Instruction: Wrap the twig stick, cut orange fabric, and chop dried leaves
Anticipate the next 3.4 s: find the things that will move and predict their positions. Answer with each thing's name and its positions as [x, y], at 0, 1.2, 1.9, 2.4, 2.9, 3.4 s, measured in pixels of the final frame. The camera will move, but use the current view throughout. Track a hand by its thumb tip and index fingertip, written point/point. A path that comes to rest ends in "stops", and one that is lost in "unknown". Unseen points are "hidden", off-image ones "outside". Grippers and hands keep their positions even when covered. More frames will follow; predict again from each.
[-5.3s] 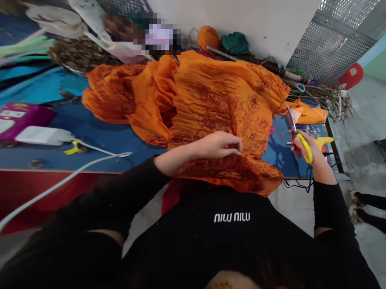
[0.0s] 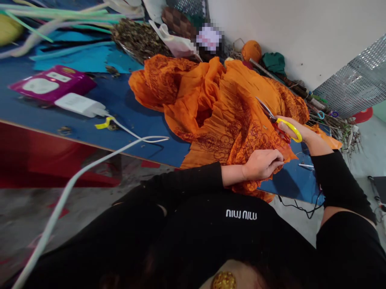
scissors with yellow and red handles: hidden [253, 93] [258, 97] [243, 92] [254, 96] [298, 164]
large orange patterned fabric: [211, 104] [210, 101] [208, 103] [207, 102] [203, 100] [208, 99]
left hand: [283, 163]/[279, 163] [287, 170]/[281, 170] [289, 175]/[283, 174] [287, 179]/[283, 179] [287, 172]/[282, 170] [273, 158]/[273, 157]

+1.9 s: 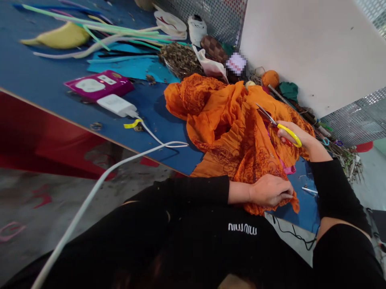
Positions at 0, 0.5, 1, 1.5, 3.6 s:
scissors with yellow and red handles: [280, 127] [268, 122] [280, 127] [299, 185] [293, 192]
large orange patterned fabric: [226, 119] [226, 118] [222, 115] [225, 113] [306, 47]
left hand: [294, 199]/[287, 197] [291, 203]/[287, 202] [291, 195]/[286, 192] [277, 178]/[277, 176] [289, 28]/outside
right hand: [272, 133]/[280, 134] [260, 127]/[269, 127] [274, 135]/[276, 135] [293, 182]/[301, 178] [267, 123]/[267, 117]

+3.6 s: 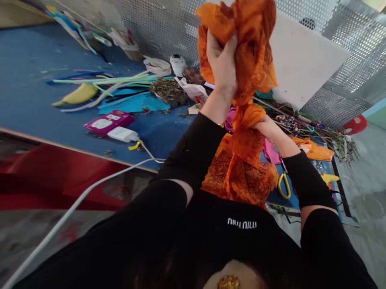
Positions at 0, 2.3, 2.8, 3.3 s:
large orange patterned fabric: [244, 52] hidden [134, 37] [152, 95]
right hand: [241, 119]/[242, 116] [296, 128]/[300, 129] [286, 151]/[288, 150] [282, 157]/[281, 155]

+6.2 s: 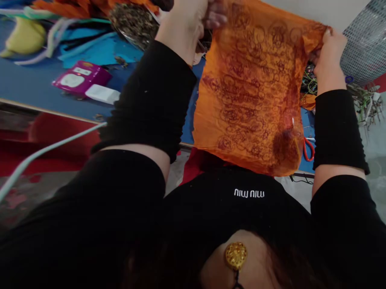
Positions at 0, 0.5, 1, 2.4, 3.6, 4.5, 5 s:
smaller orange patterned fabric piece: [253, 88] [252, 93] [249, 99] [245, 118] [251, 93] [245, 85] [242, 83]

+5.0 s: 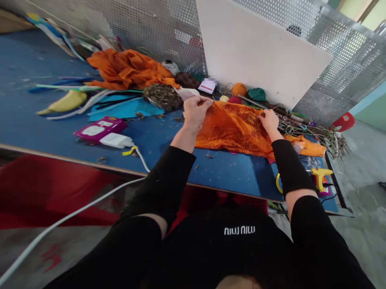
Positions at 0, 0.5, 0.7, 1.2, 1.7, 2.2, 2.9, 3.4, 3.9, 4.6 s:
smaller orange patterned fabric piece: [234, 128] [248, 123] [247, 123] [239, 131] [230, 130] [245, 125] [220, 163] [215, 168] [220, 169] [217, 163]
left hand: [211, 100]/[210, 102] [209, 94]/[209, 96] [205, 93]/[206, 93] [210, 96]/[209, 96] [207, 97]/[208, 98] [186, 82]/[186, 84] [196, 123]/[193, 119] [240, 155]/[242, 155] [243, 156]/[240, 157] [261, 152]/[258, 153]
right hand: [258, 115]/[261, 115] [302, 101]/[294, 103] [306, 104]/[298, 103] [284, 121]/[282, 115] [256, 156]/[252, 158] [307, 142]/[304, 143] [264, 157]/[264, 154] [262, 155]/[264, 153] [266, 154]/[266, 150] [264, 156]/[264, 148]

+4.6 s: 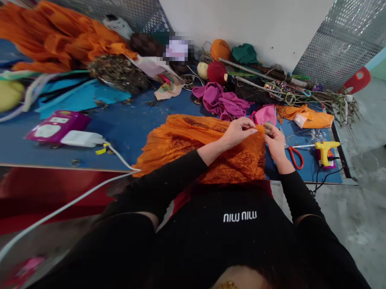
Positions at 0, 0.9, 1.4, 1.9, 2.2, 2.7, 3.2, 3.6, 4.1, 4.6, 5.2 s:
smaller orange patterned fabric piece: [208, 149] [211, 155] [220, 155] [215, 152] [218, 153] [218, 154] [221, 154] [221, 152] [217, 125] [231, 108] [229, 156]
left hand: [256, 131]/[254, 132] [251, 135]/[247, 137] [227, 131]/[224, 133] [192, 125]/[193, 126] [192, 121]/[197, 117] [189, 124]/[190, 120] [190, 117]/[191, 112] [190, 117]/[187, 116] [61, 25]/[47, 29] unknown
right hand: [261, 135]/[261, 125] [266, 130]/[266, 130] [276, 131]/[278, 131] [274, 136]/[275, 136] [275, 136]/[276, 136] [273, 137]/[275, 136] [266, 138]/[267, 138] [267, 137]/[268, 137] [328, 98]/[329, 96] outside [294, 123]/[295, 123]

